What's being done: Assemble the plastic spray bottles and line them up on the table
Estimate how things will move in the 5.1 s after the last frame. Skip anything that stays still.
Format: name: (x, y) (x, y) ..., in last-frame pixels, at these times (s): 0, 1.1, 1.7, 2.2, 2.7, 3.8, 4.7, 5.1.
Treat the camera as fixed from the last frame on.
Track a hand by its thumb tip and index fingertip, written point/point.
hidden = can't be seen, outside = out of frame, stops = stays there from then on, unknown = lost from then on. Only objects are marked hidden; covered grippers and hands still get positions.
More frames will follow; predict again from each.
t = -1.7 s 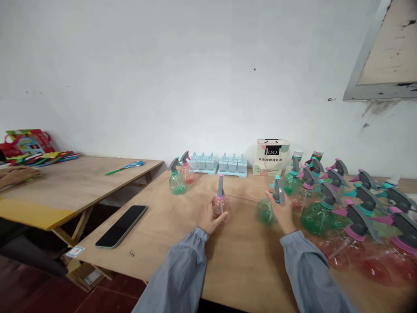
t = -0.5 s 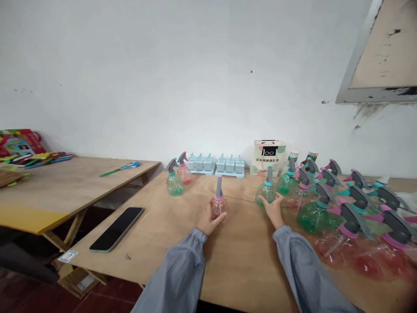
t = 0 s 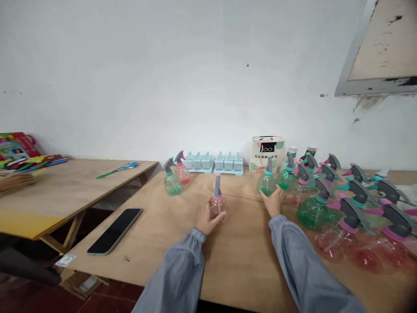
pink spray bottle: hidden (239, 217) (248, 213) (253, 213) (250, 215) (247, 219) (267, 201) (273, 200)
green spray bottle: (172, 180) (172, 180) (173, 179) (214, 202) stops
right hand: (260, 188)/(276, 185) (234, 211)/(238, 188) (240, 201)/(239, 194) (260, 187)/(247, 184) (257, 189)/(252, 193) (252, 193)/(249, 194) (259, 188)/(262, 191) (267, 190)/(280, 180)

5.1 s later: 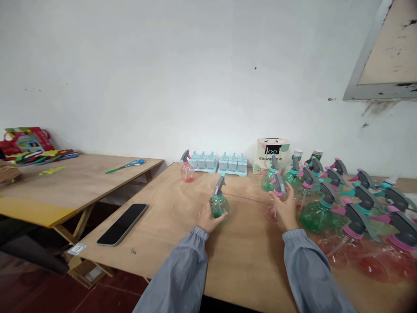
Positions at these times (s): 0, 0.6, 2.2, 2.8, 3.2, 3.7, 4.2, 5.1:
pink spray bottle: (277, 201) (280, 193) (278, 186) stops
green spray bottle: (219, 202) (220, 202) (250, 216) (255, 216) (257, 216) (257, 216) (259, 216) (259, 219)
pink spray bottle: (187, 170) (187, 170) (192, 176) (218, 210) stops
left hand: (225, 213)/(213, 197) (225, 213)/(214, 197) (197, 177)/(188, 172) (223, 214)/(215, 203) stops
right hand: (270, 192)/(284, 182) (273, 196)/(289, 188) (247, 200)/(244, 191) (251, 197)/(250, 193) (257, 196)/(257, 195) (262, 196)/(260, 195) (264, 198)/(262, 196) (260, 202)/(259, 200)

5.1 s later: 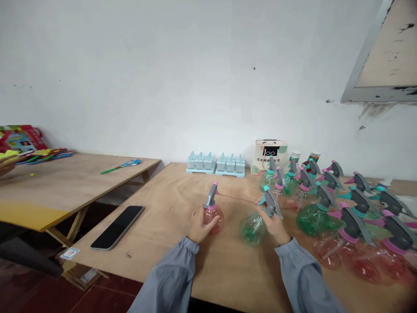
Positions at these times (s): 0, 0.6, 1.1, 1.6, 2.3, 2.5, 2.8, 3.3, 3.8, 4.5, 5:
green spray bottle: (257, 223) (285, 217) (285, 219) (283, 220) (283, 220) (282, 220) (282, 220) (282, 220) (282, 221) (280, 221) (270, 220)
pink spray bottle: (213, 215) (213, 213) (216, 216) (215, 219) (220, 223) (221, 226) (221, 224) (222, 223) (211, 216) (202, 208) (193, 186)
left hand: (217, 216)/(212, 208) (216, 216)/(209, 201) (225, 208)/(223, 193) (214, 200)/(213, 196) (223, 207)/(223, 199) (223, 208)/(223, 200) (222, 206)/(223, 198) (223, 206)/(224, 197) (220, 204)/(215, 203) (207, 210)/(198, 197) unknown
right hand: (258, 205)/(257, 203) (280, 203)/(285, 201) (281, 207)/(285, 200) (280, 217)/(286, 211) (279, 218)/(284, 210) (279, 218)/(284, 212) (279, 218)/(284, 212) (279, 218)/(284, 211) (279, 218)/(284, 210) (277, 218)/(282, 211) (268, 225)/(275, 212)

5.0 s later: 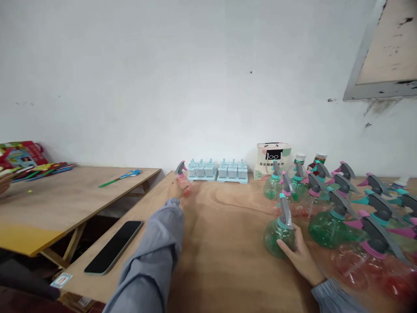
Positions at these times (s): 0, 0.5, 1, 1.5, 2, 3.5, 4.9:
pink spray bottle: (284, 193) (284, 193) (284, 193) (280, 202) (270, 215) (268, 218) (267, 217)
green spray bottle: (280, 231) (272, 233) (245, 242) (238, 260) (235, 255) (241, 259) (165, 208)
pink spray bottle: (194, 198) (185, 177) (184, 181) stops
right hand: (279, 238)/(285, 222) (269, 243)/(275, 223) (269, 233)/(270, 216) (269, 210)/(286, 200) (263, 226)/(275, 209) (260, 228)/(271, 211) (260, 229)/(270, 212)

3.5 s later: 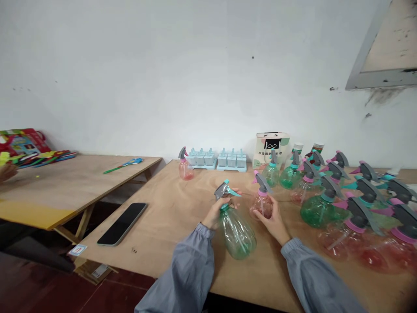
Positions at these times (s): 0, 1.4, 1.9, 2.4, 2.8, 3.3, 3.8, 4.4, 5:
green spray bottle: (271, 171) (271, 171) (271, 171) (271, 171) (271, 171) (271, 171) (270, 171) (272, 203) (270, 204)
pink spray bottle: (263, 201) (262, 201) (262, 201) (261, 202) (260, 203) (237, 206) (230, 211) (233, 216) (232, 220)
green spray bottle: (235, 227) (167, 191) (173, 177) stops
left hand: (231, 199)/(237, 191) (175, 193)/(164, 184) (180, 182)/(171, 174) (182, 181)/(172, 174) (179, 177)/(164, 173) (245, 206)/(231, 184) (234, 201)/(230, 190) (232, 198)/(231, 187) (230, 196)/(236, 193)
right hand: (255, 210)/(267, 196) (255, 211)/(266, 197) (255, 211)/(266, 197) (255, 212)/(265, 197) (254, 212)/(264, 197) (256, 202)/(258, 190) (262, 173)/(277, 169) (270, 212)/(280, 198) (267, 212)/(278, 197)

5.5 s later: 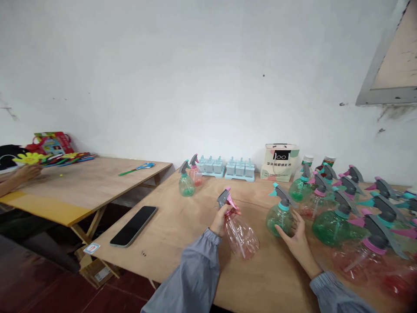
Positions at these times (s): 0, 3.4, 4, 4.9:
green spray bottle: (280, 216) (279, 217) (277, 217) (243, 222)
pink spray bottle: (240, 230) (171, 194) (173, 192) (175, 193)
left hand: (235, 205)/(235, 205) (177, 195)/(167, 190) (176, 192)/(159, 188) (248, 213)/(242, 195)
right hand: (277, 225)/(293, 210) (275, 226)/(287, 211) (274, 227)/(285, 213) unknown

